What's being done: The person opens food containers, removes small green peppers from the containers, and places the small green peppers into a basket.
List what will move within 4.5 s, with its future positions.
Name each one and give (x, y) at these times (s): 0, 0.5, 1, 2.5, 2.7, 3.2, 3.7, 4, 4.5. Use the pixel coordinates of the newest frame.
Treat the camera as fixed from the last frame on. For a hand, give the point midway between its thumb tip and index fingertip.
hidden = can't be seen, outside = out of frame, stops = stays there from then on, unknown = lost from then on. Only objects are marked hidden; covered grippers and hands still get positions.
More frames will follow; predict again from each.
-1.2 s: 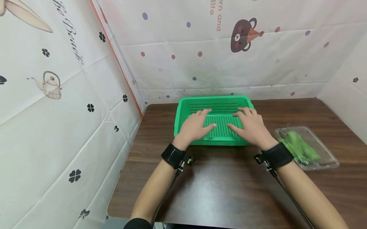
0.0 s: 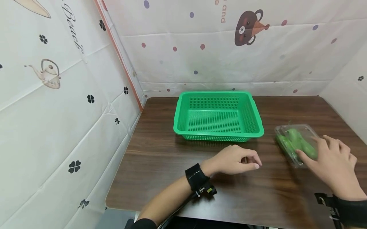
left hand: (263, 168) (284, 165) (287, 157) (285, 160) stops
right hand: (312, 147) (309, 154) (299, 157) (291, 160) (291, 159) (290, 159) (291, 157) (292, 157) (295, 154)

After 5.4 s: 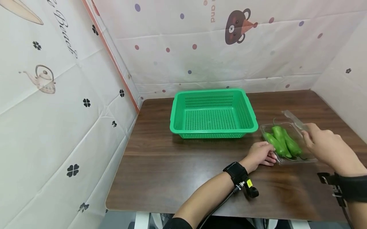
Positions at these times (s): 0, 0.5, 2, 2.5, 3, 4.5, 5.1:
clear plastic clamshell container: (288, 142) (290, 142) (297, 143) (297, 143) (298, 143) (301, 144) (301, 144)
right hand: (310, 133) (322, 129) (349, 129) (354, 132) (356, 135) unknown

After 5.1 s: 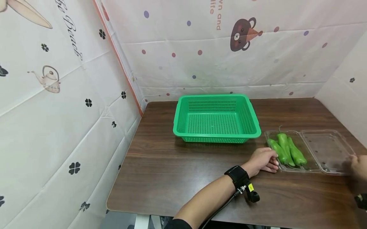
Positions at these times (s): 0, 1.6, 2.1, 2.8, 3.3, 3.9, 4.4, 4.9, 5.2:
left hand: (280, 159) (280, 160) (281, 160) (281, 160) (281, 159) (281, 159) (280, 163) (243, 158) (208, 128)

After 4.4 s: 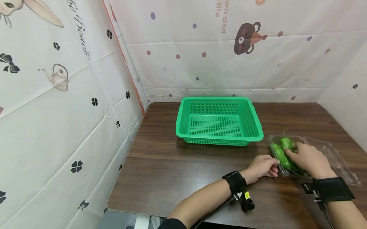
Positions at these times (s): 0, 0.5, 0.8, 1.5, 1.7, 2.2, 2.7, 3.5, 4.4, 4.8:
small green pepper with long stem: (287, 145) (287, 145) (288, 145) (288, 146) (288, 146) (287, 146) (288, 145) (289, 141) (289, 128) (282, 129)
left hand: (282, 166) (246, 160) (212, 129) (183, 112) (194, 121) (201, 141) (199, 142) (200, 141) (199, 142) (195, 144)
right hand: (293, 151) (293, 153) (292, 154) (293, 154) (292, 154) (292, 152) (293, 151) (292, 150) (291, 136) (285, 136)

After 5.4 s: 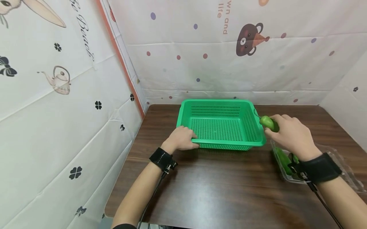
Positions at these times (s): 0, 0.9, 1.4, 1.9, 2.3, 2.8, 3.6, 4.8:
small green pepper with long stem: (270, 124) (255, 121) (246, 121) (238, 124) (233, 129) (233, 129) (231, 135) (231, 137)
right hand: (272, 124) (257, 122) (249, 122) (240, 126) (235, 130) (235, 131) (234, 135) (235, 137)

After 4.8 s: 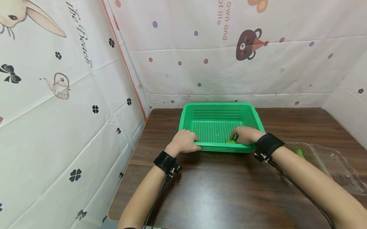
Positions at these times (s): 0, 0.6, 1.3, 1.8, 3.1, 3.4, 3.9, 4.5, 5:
small green pepper with long stem: (232, 141) (232, 142) (238, 143) (243, 143) stops
right hand: (236, 141) (235, 142) (233, 143) (247, 130) (294, 163) (293, 164) stops

